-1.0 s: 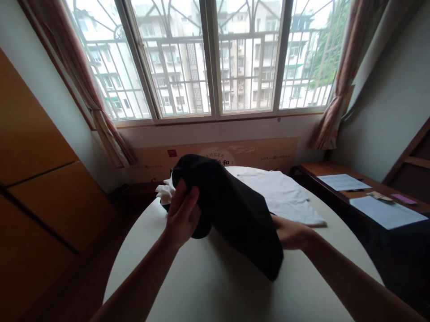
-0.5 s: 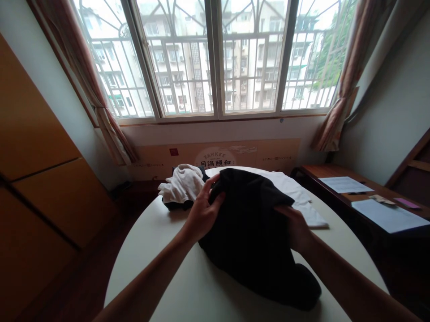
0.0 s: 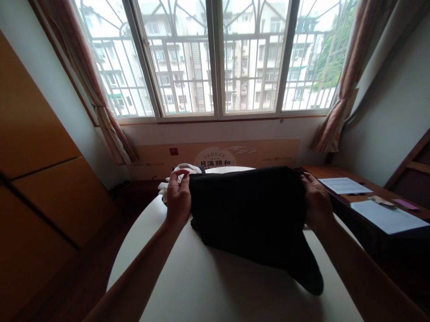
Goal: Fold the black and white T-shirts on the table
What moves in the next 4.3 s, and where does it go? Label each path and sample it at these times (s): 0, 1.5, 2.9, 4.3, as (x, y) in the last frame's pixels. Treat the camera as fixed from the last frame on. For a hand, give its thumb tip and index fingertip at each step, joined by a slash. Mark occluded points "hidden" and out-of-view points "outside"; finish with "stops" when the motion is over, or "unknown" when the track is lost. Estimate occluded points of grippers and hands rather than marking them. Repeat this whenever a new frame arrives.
black T-shirt: (249, 217) hidden (185, 185) (185, 185)
white T-shirt: (294, 196) (294, 196) (271, 197) (221, 202)
right hand: (297, 174)/(293, 176) (271, 192)/(271, 193) (261, 197)/(260, 200) (271, 236)/(228, 224)

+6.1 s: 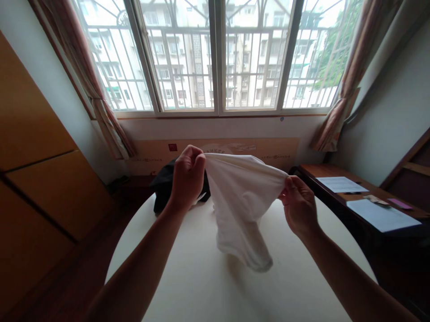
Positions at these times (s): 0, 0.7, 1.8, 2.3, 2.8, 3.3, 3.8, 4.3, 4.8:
white T-shirt: (242, 199) (202, 133) (219, 199) (172, 132) (182, 173) (175, 176) stops
left hand: (203, 157)/(202, 162) (185, 20)/(188, 23) (207, 209)/(202, 198) (151, 102)/(150, 107) (187, 175)/(179, 167) (233, 229)/(231, 233) (230, 230)/(227, 233) stops
right hand: (286, 178)/(284, 186) (255, 158)/(255, 141) (224, 180)/(223, 179) (237, 179)/(236, 181) (238, 195)/(237, 197) (240, 218)/(244, 226) stops

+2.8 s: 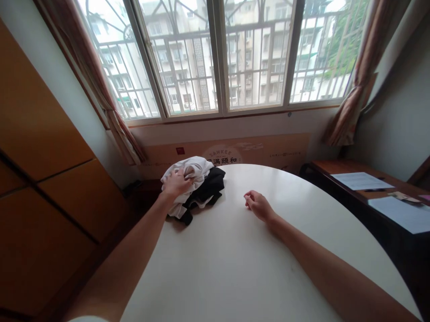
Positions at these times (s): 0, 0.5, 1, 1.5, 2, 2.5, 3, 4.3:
black T-shirt: (207, 188) (207, 188) (207, 188) (207, 188) (207, 188) (207, 188) (203, 187) (199, 193)
left hand: (193, 179)/(186, 171) (241, 234)/(239, 237) (238, 235)/(235, 238) (237, 234)/(235, 238) (237, 235)/(237, 239) (217, 210)/(219, 196) (213, 194)/(219, 188) (237, 246)/(238, 246)
right hand: (246, 197)/(244, 200) (249, 222)/(254, 230) (250, 222)/(256, 231) (250, 221)/(256, 231) (250, 223)/(256, 232) (249, 223)/(255, 232) (249, 223)/(256, 233) (251, 239)/(254, 249)

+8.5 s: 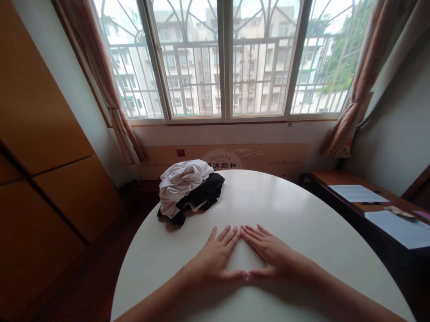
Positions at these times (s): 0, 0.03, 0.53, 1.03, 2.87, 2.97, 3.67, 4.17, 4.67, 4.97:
white T-shirt: (183, 181) (183, 181) (183, 181) (186, 176) (254, 231) (248, 227) (244, 217) (247, 220) (247, 221) (235, 206)
left hand: (249, 281)/(243, 233) (249, 281)/(243, 233) (235, 247)/(234, 244) (197, 173)/(193, 167) (260, 220)/(260, 221) (281, 253)/(274, 236) (203, 166)/(205, 172) (184, 159)/(180, 170) (196, 175)/(196, 176) (197, 161)/(196, 161)
right hand: (248, 281)/(237, 232) (248, 282)/(237, 232) (258, 235)/(265, 247) (256, 238)/(270, 248) (290, 202)/(282, 196) (290, 204)/(280, 196) (295, 202)/(290, 203) (309, 220)/(300, 219) (292, 192)/(294, 197) (279, 170)/(279, 171)

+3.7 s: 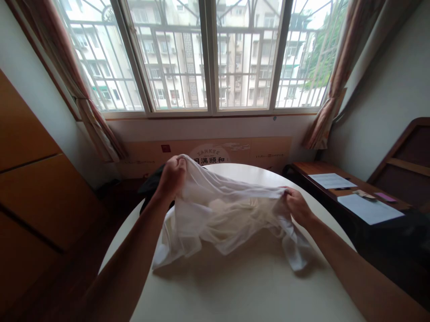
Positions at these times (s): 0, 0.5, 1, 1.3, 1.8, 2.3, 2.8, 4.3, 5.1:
white T-shirt: (228, 210) (231, 213) (232, 213) (222, 200) (220, 202) (218, 198) (219, 202) (232, 228) (227, 228)
left hand: (184, 160)/(187, 167) (163, 153)/(159, 165) (179, 170)/(179, 172) (181, 156)/(179, 157) (205, 190)/(205, 191) (217, 237)/(210, 220) (220, 256)/(215, 252) (224, 292)/(238, 271) (161, 166)/(158, 164)
right hand: (277, 192)/(273, 193) (289, 208)/(282, 208) (275, 183)/(277, 188) (263, 163)/(263, 163) (223, 247)/(224, 243) (252, 197)/(249, 201) (259, 193)/(257, 191) (266, 199)/(262, 191) (276, 188)/(273, 182)

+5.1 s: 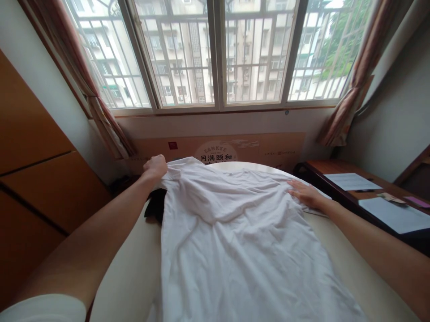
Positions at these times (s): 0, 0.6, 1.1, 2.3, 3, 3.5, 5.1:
white T-shirt: (235, 233) (239, 235) (238, 235) (245, 231) (245, 228) (245, 228) (236, 233)
left hand: (165, 165)/(162, 163) (167, 173)/(172, 170) (197, 173)/(194, 170) (228, 176)/(219, 169) stops

